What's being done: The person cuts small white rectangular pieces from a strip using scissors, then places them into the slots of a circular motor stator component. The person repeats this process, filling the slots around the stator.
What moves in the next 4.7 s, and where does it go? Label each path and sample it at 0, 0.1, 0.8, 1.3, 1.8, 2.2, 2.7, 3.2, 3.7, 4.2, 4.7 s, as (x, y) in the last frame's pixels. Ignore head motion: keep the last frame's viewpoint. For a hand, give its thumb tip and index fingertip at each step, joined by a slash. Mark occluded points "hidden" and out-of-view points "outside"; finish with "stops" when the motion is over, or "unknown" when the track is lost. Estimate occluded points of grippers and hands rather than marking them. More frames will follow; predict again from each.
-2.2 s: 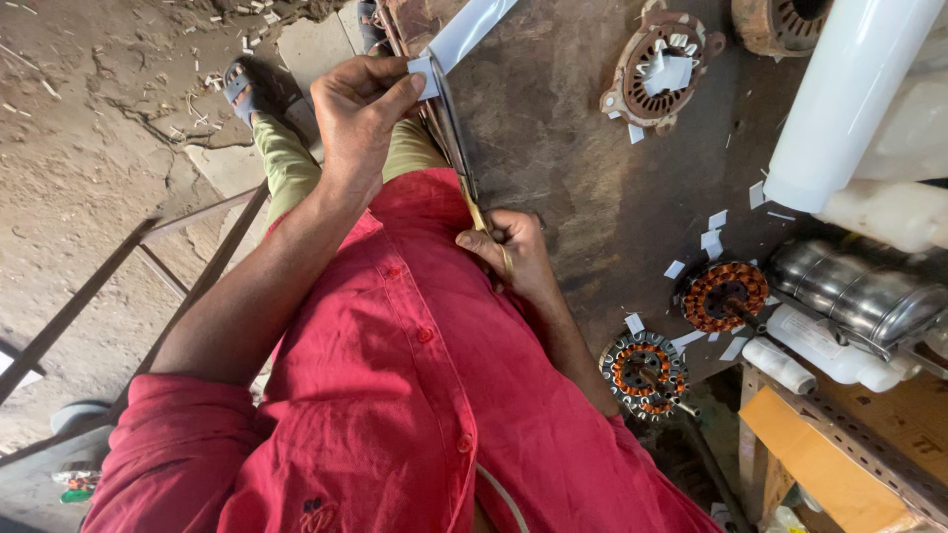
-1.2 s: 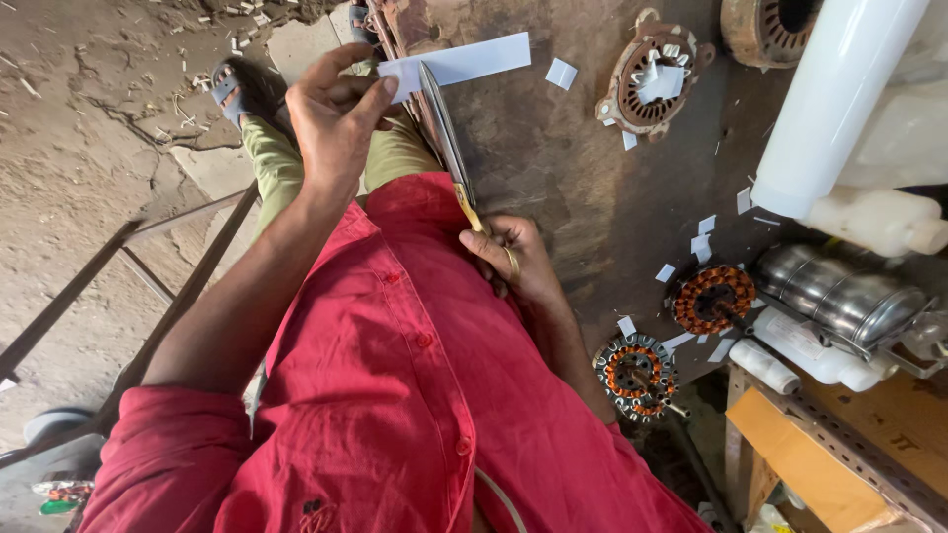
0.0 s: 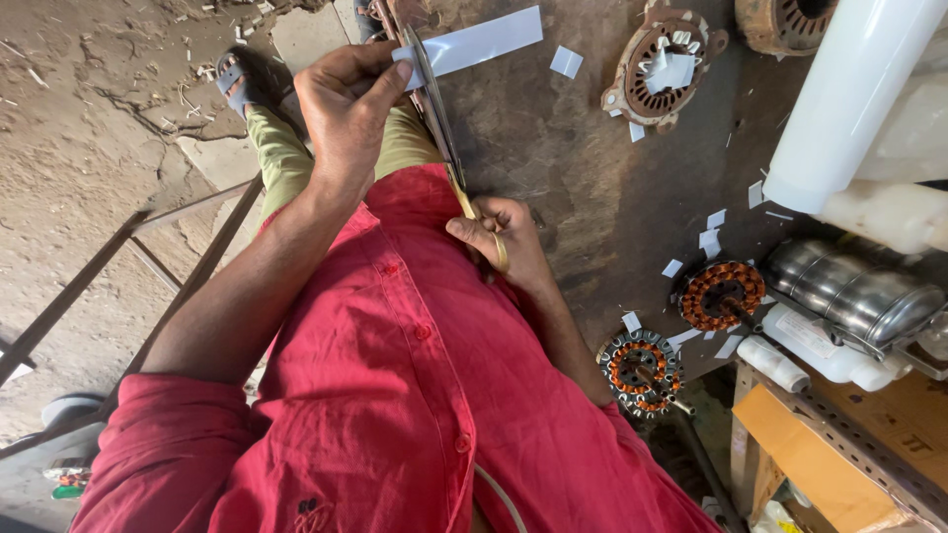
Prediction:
brass-handled scissors: (455, 175) (456, 175) (504, 153) (473, 167) (474, 164) (478, 198) (457, 173) (478, 167) (475, 173) (469, 173) (492, 192)
white insulation strip: (471, 44) (473, 46) (513, 23) (457, 54) (465, 50) (463, 46) (464, 49) (483, 43) (468, 46) (451, 56) (451, 49)
left hand: (402, 65)/(398, 50) (404, 67)/(402, 51) (481, 52)/(502, 52) (390, 85)/(390, 60) (406, 71)/(398, 56) (406, 64)/(398, 52) (406, 68)/(401, 58) (439, 65)/(434, 48) (399, 99)/(419, 87) (404, 73)/(392, 46) (403, 68)/(397, 55)
right hand: (456, 222)/(475, 243) (445, 226)/(469, 239) (490, 222)/(503, 239) (474, 220)/(482, 238) (484, 217)/(486, 238) (513, 248)/(501, 261) (459, 221)/(466, 236) (471, 223)/(484, 239) (480, 224)/(490, 245) (472, 222)/(479, 238) (531, 253)/(505, 258)

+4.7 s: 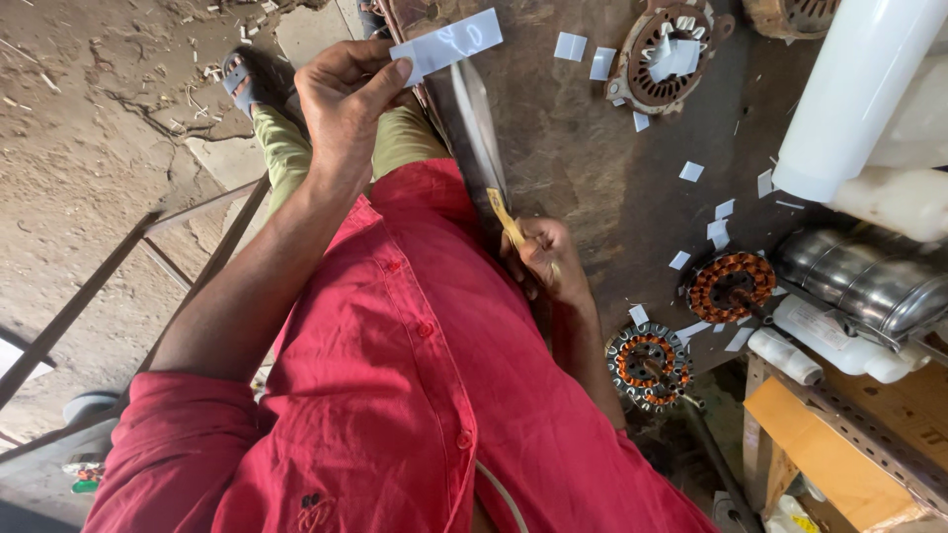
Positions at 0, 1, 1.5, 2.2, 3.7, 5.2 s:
brass-handled scissors: (493, 190) (456, 171) (517, 154) (472, 172) (458, 175) (473, 181)
white insulation strip: (449, 44) (452, 52) (497, 24) (437, 65) (447, 58) (434, 73)
left hand: (401, 64)/(395, 51) (406, 67)/(403, 56) (496, 67)/(512, 40) (395, 78)/(395, 58) (409, 68)/(407, 55) (409, 78)/(404, 61)
right hand: (533, 251)/(507, 256) (450, 223)/(472, 238) (496, 219)/(506, 234) (470, 223)/(484, 241) (454, 225)/(470, 239) (476, 229)/(485, 247)

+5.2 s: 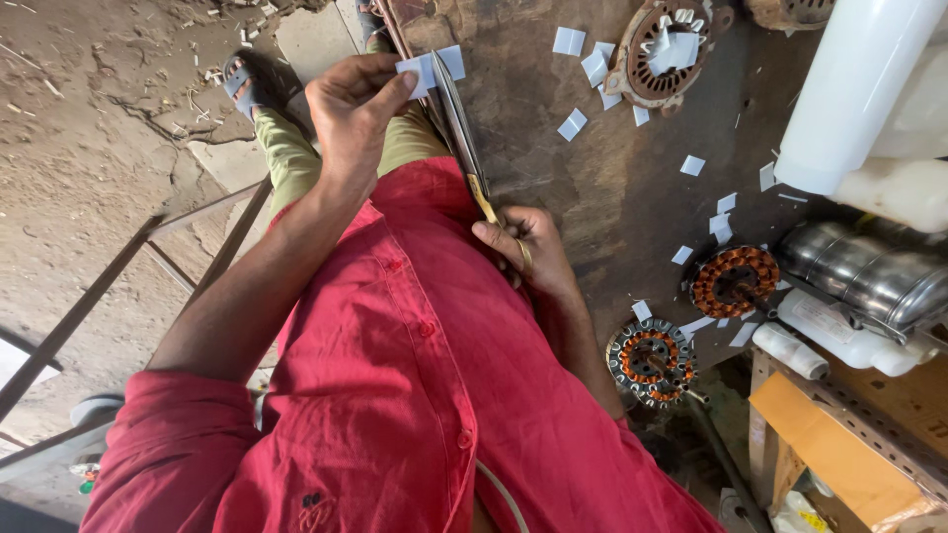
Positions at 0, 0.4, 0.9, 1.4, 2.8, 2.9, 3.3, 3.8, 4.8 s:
brass-handled scissors: (474, 178) (514, 187) (468, 171) (471, 178) (517, 182) stops
white insulation strip: (432, 70) (440, 60) (450, 62) (452, 61) (429, 123) (429, 123) (429, 123) hidden hidden
left hand: (407, 75)/(402, 58) (411, 69)/(405, 51) (423, 70)/(417, 52) (419, 68)/(416, 52) (532, 122)/(548, 110) (536, 126)/(549, 118) (540, 134)/(560, 126) (511, 108)/(520, 89) (424, 125)/(431, 110)
right hand: (479, 226)/(488, 243) (553, 252)/(517, 256) (477, 224)/(488, 240) (483, 223)/(477, 241) (672, 307)/(682, 302) (666, 314)/(674, 308) (646, 295)/(657, 281) (611, 236)/(637, 221) (481, 91)/(468, 50)

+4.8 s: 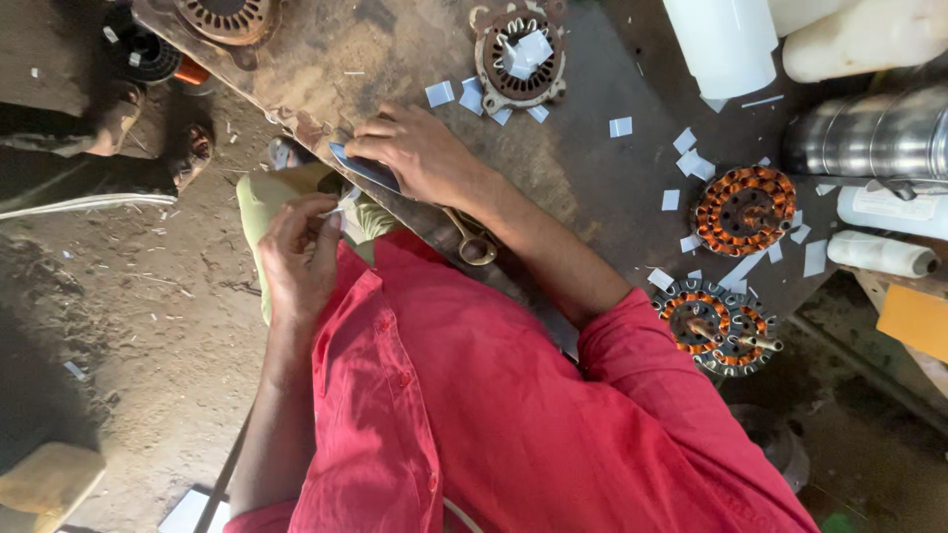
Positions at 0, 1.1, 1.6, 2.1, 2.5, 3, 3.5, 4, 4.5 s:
brass-handled scissors: (422, 200) (422, 200) (422, 200) (422, 200) (454, 216) (527, 280) (581, 271) (578, 267) (639, 261)
white insulation strip: hidden (364, 170) (415, 172) (420, 198) (431, 167) (488, 151) (583, 190) (578, 194) (545, 120)
left hand: (336, 214)/(333, 201) (324, 193)/(319, 184) (350, 177)/(348, 167) (398, 203)/(395, 174) (415, 178)/(407, 156) (473, 157)/(470, 133) (569, 194)/(570, 175) (568, 197)/(567, 181) (533, 124)/(539, 104)
right hand: (386, 165)/(351, 143) (369, 178)/(371, 156) (430, 177)/(412, 133) (449, 207)/(446, 156) (501, 255)/(480, 222) (539, 319)/(540, 324) (587, 326)/(559, 328) (550, 316)/(560, 332) (597, 304)/(610, 307)

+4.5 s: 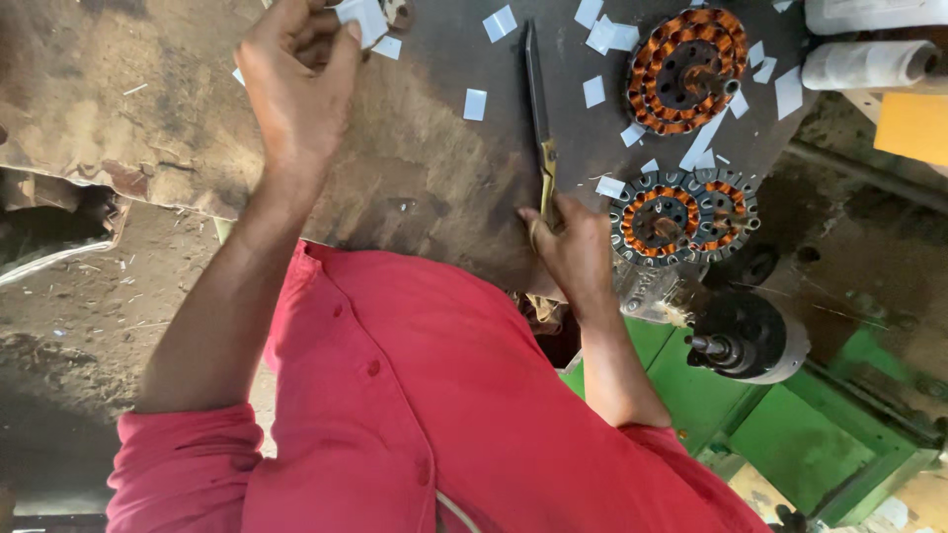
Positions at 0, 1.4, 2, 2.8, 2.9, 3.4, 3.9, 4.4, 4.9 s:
brass-handled scissors: (545, 155) (515, 122) stops
rusty stator with white slot liners: (388, 9) (417, 12) (580, 47) (397, 99) (364, 114) (261, 128) (285, 126) (263, 120) (258, 134)
small white insulation piece: hidden hidden hidden hidden hidden hidden (480, 113) (496, 119) (338, 152)
left hand: (351, 29)/outside (347, 3)/outside (482, 48)/(483, 30) (389, 205)/(336, 125) (389, 205)/(347, 110) (217, 138)/(214, 75) (262, 114)/(271, 70) (234, 154)/(224, 80) (231, 182)/(203, 102)
right hand: (528, 213)/(543, 212) (397, 54)/outside (639, 84)/outside (455, 60)/(378, 49) (427, 68)/(337, 73) (482, 112)/(488, 89) (475, 123)/(488, 99) (497, 126)/(510, 115) (350, 169)/(347, 149)

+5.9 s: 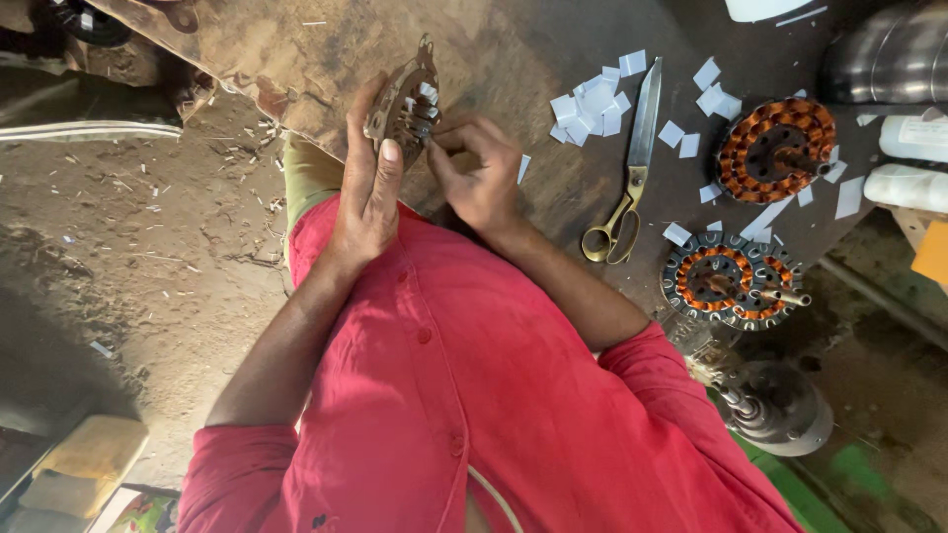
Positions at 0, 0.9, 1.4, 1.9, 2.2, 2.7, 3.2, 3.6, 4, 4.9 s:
rusty stator with white slot liners: (406, 108) (400, 116) (426, 100) (424, 95) (414, 98) (417, 108) (414, 104) (411, 118) (402, 122) (413, 114)
small white insulation piece: hidden hidden hidden hidden (581, 131) (572, 127) (437, 146) (434, 147) (428, 152) (426, 150)
left hand: (392, 145)/(375, 77) (390, 161)/(372, 94) (415, 140)/(398, 83) (418, 126)/(390, 64) (403, 125)/(378, 62) (402, 141)/(381, 80) (401, 139)/(383, 78) (397, 148)/(377, 93) (395, 161)/(366, 101) (409, 152)/(383, 95)
right hand: (433, 141)/(441, 141) (424, 158)/(434, 142) (578, 130)/(588, 122) (577, 134)/(591, 111) (583, 133)/(589, 118) (580, 131)/(583, 122) (445, 156)/(450, 149) (445, 151)/(455, 151) (441, 167)/(441, 153) (433, 159)/(444, 135)

